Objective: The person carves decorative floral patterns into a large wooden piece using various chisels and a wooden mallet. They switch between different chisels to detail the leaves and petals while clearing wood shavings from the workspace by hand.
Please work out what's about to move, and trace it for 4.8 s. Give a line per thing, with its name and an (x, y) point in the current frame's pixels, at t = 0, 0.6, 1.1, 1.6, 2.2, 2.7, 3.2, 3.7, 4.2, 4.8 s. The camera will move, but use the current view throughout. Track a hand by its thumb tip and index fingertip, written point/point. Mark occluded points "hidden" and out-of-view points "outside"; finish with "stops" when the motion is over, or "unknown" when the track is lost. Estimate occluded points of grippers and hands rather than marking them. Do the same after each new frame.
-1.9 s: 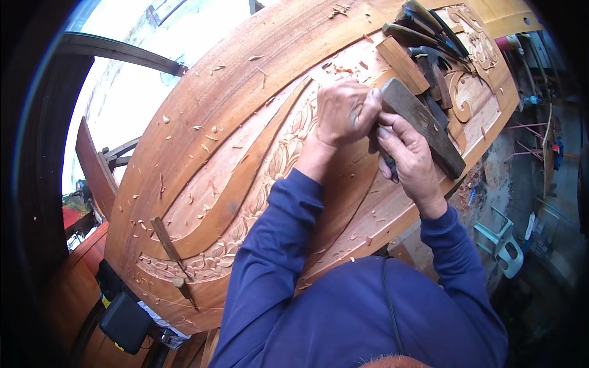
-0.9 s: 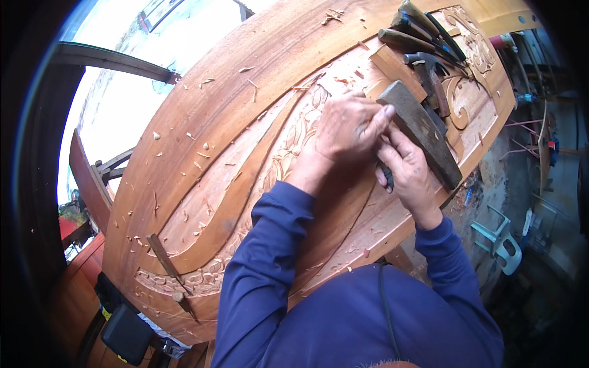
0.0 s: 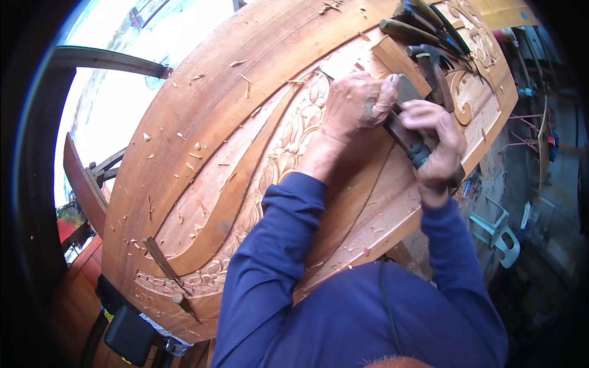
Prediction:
wide flat chisel with blue-taped handle: (384, 120) (381, 118) (378, 130) (372, 127) (363, 125) (376, 122) (377, 119) (375, 123) (372, 127) (380, 125)
left hand: (396, 84)/(385, 100) (398, 87)/(383, 105) (401, 113)/(387, 122) (387, 92)/(375, 112) (383, 104)/(365, 119) (401, 89)/(386, 109) (396, 87)/(385, 108) (391, 95)/(384, 107) (393, 99)/(380, 118) (391, 86)/(378, 113)
right hand: (449, 119)/(411, 122) (456, 132)/(429, 141) (394, 156)/(390, 134) (391, 135)/(380, 117) (392, 148)/(386, 128) (399, 136)/(390, 116) (472, 158)/(440, 147) (393, 142)/(390, 124) (395, 141)/(386, 126) (496, 161)/(455, 135)

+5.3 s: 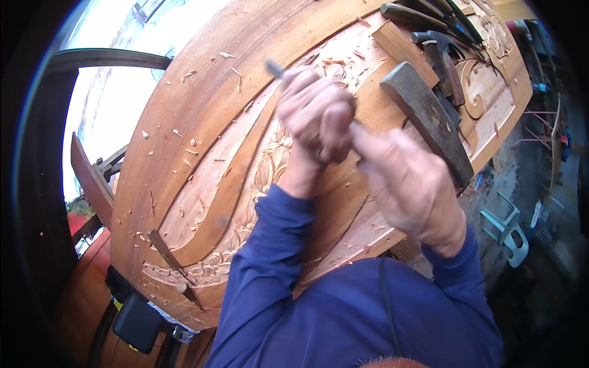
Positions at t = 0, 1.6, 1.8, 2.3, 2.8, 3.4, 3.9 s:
wide flat chisel with blue-taped handle: (342, 124) (258, 263) (264, 256) stops
narrow bent chisel with wooden handle: (168, 257) (168, 257) (168, 257) (200, 139) (337, 21) (365, 24) (362, 24)
left hand: (351, 103)/(344, 113) (271, 254)/(250, 247) (176, 256)/(162, 257) (203, 152)/(190, 142) (340, 30)/(332, 7) (166, 21)/(190, 11) (171, 16)/(199, 5)
right hand: (374, 156)/(366, 119) (427, 141)/(429, 121) (418, 166)/(421, 149) (339, 124)/(338, 97) (367, 6)/outside (471, 32)/(350, 10) (465, 16)/(360, 15)

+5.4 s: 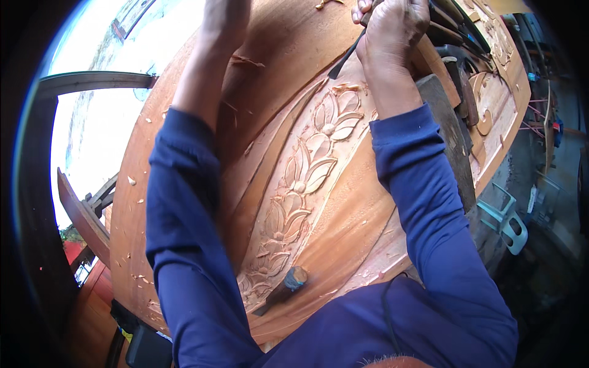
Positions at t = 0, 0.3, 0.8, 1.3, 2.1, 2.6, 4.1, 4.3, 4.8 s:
narrow bent chisel with wooden handle: (370, 18) (368, 18) (396, 19) (267, 239) (266, 194) (269, 182) (278, 183) (276, 181) (443, 13)
left hand: outside outside outside (123, 186)/(145, 113) (142, 303)/(119, 219) (134, 247)/(129, 150) (176, 251)/(161, 153) (194, 254)/(178, 162) (268, 90)/(267, 59)
right hand: outside outside outside (260, 249)/(256, 207) (261, 247)/(275, 190) (253, 231)/(270, 176) (270, 238)/(285, 180) (264, 230)/(278, 176) (522, 20)/outside

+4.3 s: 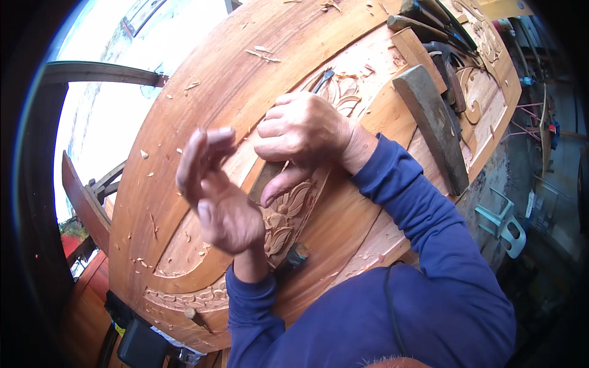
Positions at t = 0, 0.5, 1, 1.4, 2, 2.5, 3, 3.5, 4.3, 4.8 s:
narrow bent chisel with wooden handle: (287, 140) (418, 7) (392, 21) (391, 45) (388, 84) (392, 54) (391, 94) (412, 64) (425, 74) (354, 53)
left hand: (209, 192)/(202, 117) (283, 68)/(282, 45) (216, 52)/(243, 44) (224, 46)/(245, 37) (220, 50)/(243, 39) (219, 46)/(242, 36) (218, 48)/(242, 37) (218, 46)/(241, 36) (203, 49)/(219, 34) (161, 61)/(181, 43)
right hand: (271, 195)/(287, 144) (476, 0)/outside (466, 22)/(383, 4) (499, 105)/(386, 42) (456, 164)/(370, 78) (490, 105)/(375, 45) (458, 155)/(371, 85) (496, 120)/(392, 56) (467, 56)/(456, 24) (352, 2)/(345, 0)

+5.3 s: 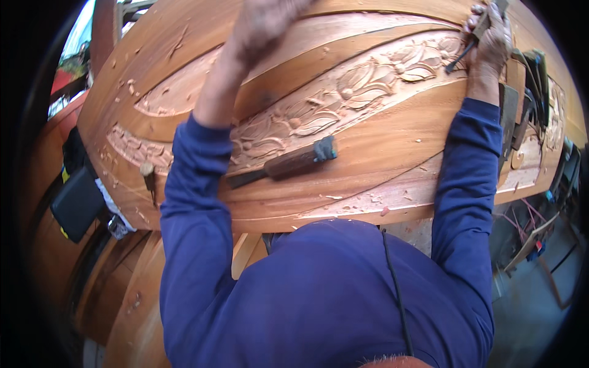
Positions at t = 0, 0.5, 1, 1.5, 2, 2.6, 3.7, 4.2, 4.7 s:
wide flat chisel with blue-taped handle: (283, 166) (283, 166) (248, 186) (251, 182) stops
narrow bent chisel with wooden handle: (477, 34) (475, 27) (410, 24) (276, 46) (219, 82) (222, 97) (256, 64) (234, 72) (241, 70)
left hand: outside (288, 170)/(274, 150) (261, 182)/(234, 159) (154, 108)/(138, 96) (147, 111)/(136, 97) (151, 112)/(142, 99) (148, 113)/(138, 97) (132, 105)/(125, 82) (168, 8)/outside
right hand: (493, 10)/(487, 7) (485, 2)/outside outside outside (175, 37)/(173, 32) (157, 53)/(159, 34) (200, 10)/(192, 8) (198, 18)/(199, 29) (204, 21)/(196, 26)

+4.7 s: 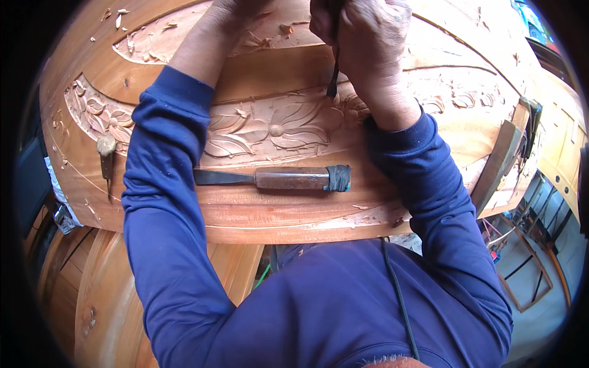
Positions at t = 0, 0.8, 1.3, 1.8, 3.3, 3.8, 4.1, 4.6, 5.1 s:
narrow bent chisel with wooden handle: (336, 24) (383, 24) (344, 36) (343, 39) (338, 30) (387, 21) (393, 22) (382, 30) (398, 46)

